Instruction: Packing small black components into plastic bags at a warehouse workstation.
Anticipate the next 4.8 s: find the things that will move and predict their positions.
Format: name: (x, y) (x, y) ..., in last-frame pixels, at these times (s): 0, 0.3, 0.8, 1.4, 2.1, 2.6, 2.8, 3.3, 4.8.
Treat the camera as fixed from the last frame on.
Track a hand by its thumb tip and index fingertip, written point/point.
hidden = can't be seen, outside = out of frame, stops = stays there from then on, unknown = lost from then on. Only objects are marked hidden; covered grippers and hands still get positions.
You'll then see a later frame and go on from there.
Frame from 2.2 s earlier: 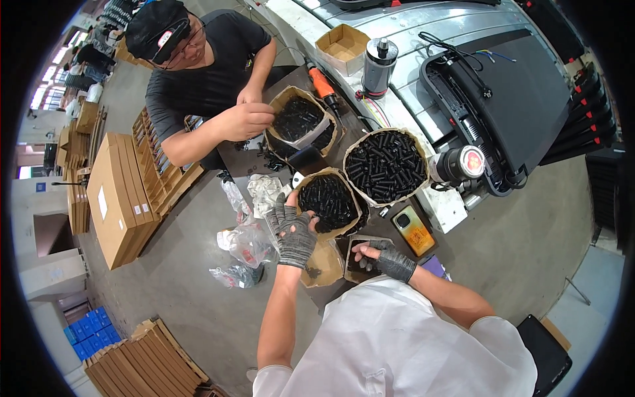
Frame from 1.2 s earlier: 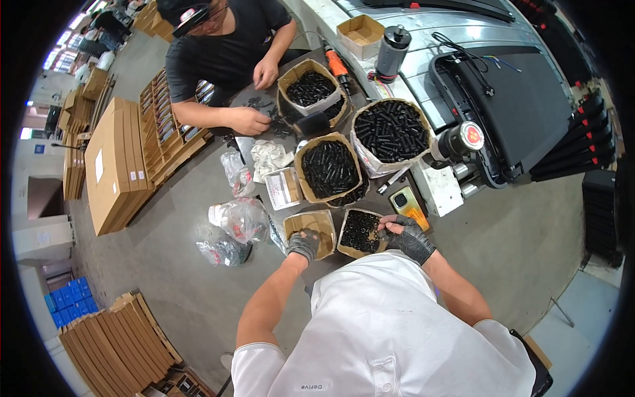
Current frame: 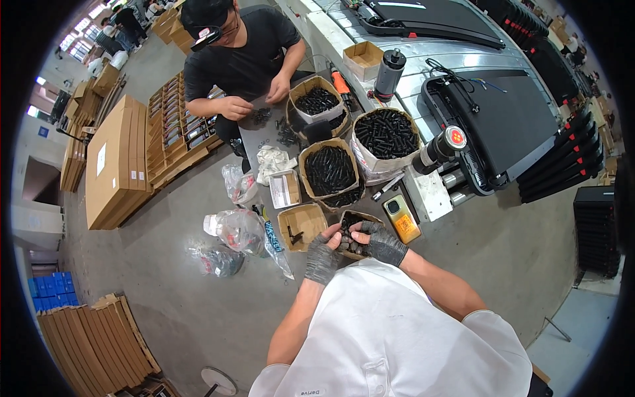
left hand: (340, 235)/(343, 226) (351, 239)/(347, 221) (348, 230)/(345, 223) (347, 236)/(346, 230) (342, 244)/(343, 240) (344, 242)/(345, 238) (345, 242)/(347, 238) (346, 237)/(352, 235) (339, 232)/(344, 227)
right hand: (355, 232)/(348, 234) (357, 232)/(352, 233) (354, 234)/(352, 229) (357, 234)/(351, 228) (375, 236)/(360, 229) (369, 236)/(361, 229) (368, 233)/(362, 228) (362, 230)/(358, 227) (377, 223)/(361, 216)

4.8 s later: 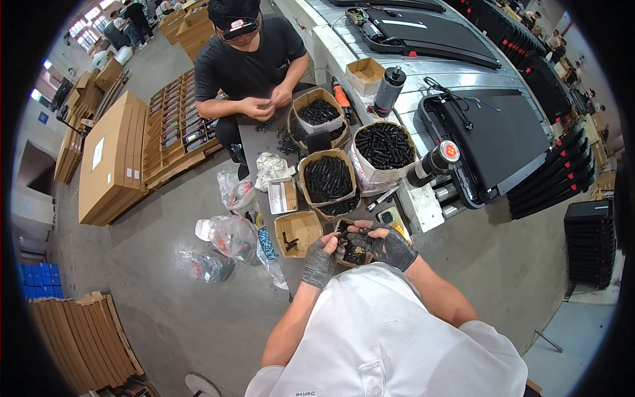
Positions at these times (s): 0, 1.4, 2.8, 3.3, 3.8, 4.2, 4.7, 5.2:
bunch of black plastic tubes: (338, 238) (336, 238) (342, 233) (343, 230) (342, 234) (345, 235) (339, 227) (320, 215)
left hand: (334, 239)/(339, 234) (329, 235)/(335, 231) (335, 233)/(340, 229) (338, 232)/(342, 227) (345, 237)/(343, 223) (347, 242)/(348, 238) (342, 232)/(340, 221) (325, 217)/(326, 211)
right hand: (372, 230)/(357, 224) (376, 233)/(358, 221) (351, 235)/(353, 231) (351, 235)/(350, 229) (353, 236)/(353, 230) (353, 230)/(349, 232) (349, 221)/(338, 227) (345, 222)/(334, 228)

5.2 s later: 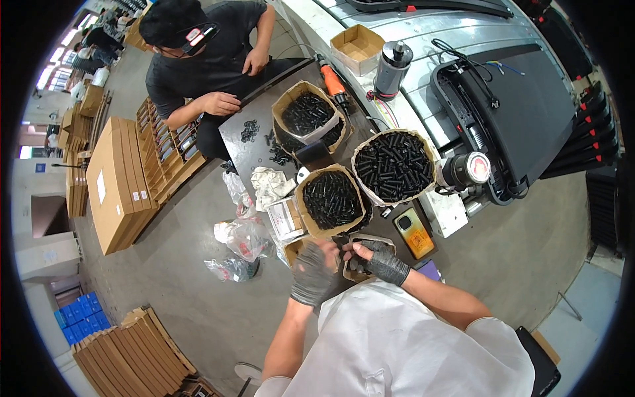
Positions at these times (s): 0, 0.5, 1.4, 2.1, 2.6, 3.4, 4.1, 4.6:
bunch of black plastic tubes: (327, 250) (309, 211) hidden hidden hidden hidden hidden hidden
bunch of black plastic tubes: hidden hidden (304, 255) (310, 258) (360, 272) (366, 274) (357, 267) (362, 267)
left hand: (333, 251)/(334, 245) (319, 226)/(316, 220) (309, 254)/(307, 253) (318, 253)/(315, 250) (366, 273)/(363, 260) (370, 272)/(364, 264) (360, 262)/(359, 255) (359, 255)/(361, 250)
right hand: (357, 245)/(346, 250) (378, 239)/(367, 241) (391, 245)/(382, 240) (390, 255)/(374, 251) (383, 259)/(376, 255) (375, 266)/(372, 262) (376, 261)/(373, 256) (373, 264)/(369, 260)

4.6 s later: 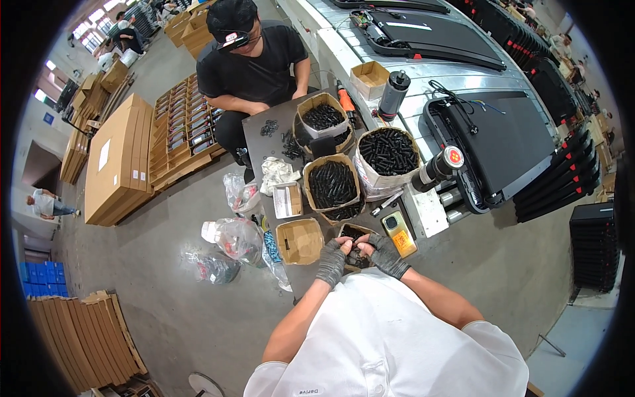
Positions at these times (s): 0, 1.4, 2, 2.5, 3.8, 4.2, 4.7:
bunch of black plastic tubes: (352, 245) (333, 247) (318, 272) (320, 269) (344, 250) (348, 245) (334, 242)
left hand: (349, 241)/(350, 240) (329, 242)/(338, 247) (314, 262)/(322, 264) (316, 260)/(324, 262) (339, 248)/(343, 248) (343, 244)/(344, 246) (336, 241)/(343, 244)
right hand: (362, 244)/(359, 242) (343, 243)/(336, 239) (363, 257)/(362, 255) (366, 256)/(365, 256) (359, 243)/(355, 244) (358, 241)/(354, 239) (351, 242)/(347, 238)

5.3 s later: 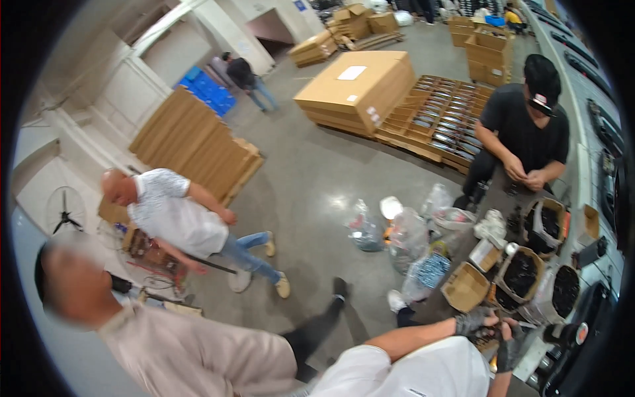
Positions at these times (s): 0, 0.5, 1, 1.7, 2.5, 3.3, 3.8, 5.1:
bunch of black plastic tubes: (496, 322) (485, 309) (491, 308) (488, 309) (492, 306) (491, 307) (492, 306) (497, 265)
left hand: (496, 315)/(494, 320) (488, 305)/(487, 307) (488, 307)/(486, 304) (488, 306)/(486, 303) (491, 310)/(494, 300) (488, 313)/(489, 308) (489, 314)/(494, 308) (499, 276)/(496, 273)
right hand: (505, 321)/(504, 316) (499, 319)/(499, 312) (498, 313)/(497, 312) (491, 316)/(493, 313) (499, 310)/(500, 307) (498, 310)/(497, 307) (495, 311)/(496, 305) (498, 308)/(487, 304)

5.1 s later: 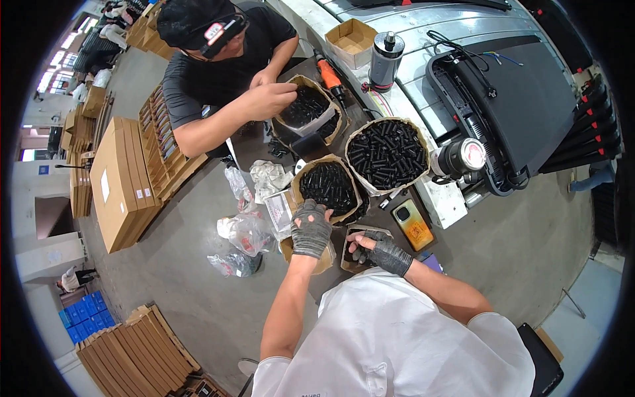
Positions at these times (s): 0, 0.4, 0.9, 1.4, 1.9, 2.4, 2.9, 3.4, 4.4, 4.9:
left hand: (329, 211)/(323, 211) (300, 218)/(295, 213) (309, 253)/(303, 249) (316, 250)/(307, 246) (314, 230)/(303, 233) (305, 223)/(305, 229) (313, 238)/(315, 239) (344, 273)/(339, 269) (348, 274)/(341, 271) (349, 270)/(345, 265)
right hand: (359, 237)/(348, 241) (360, 240)/(351, 243) (375, 240)/(367, 240) (379, 238)/(372, 238) (381, 247)/(373, 241) (383, 244)/(372, 242) (384, 247)/(378, 243) (374, 245)/(366, 235) (368, 244)/(362, 244) (374, 249)/(362, 245)

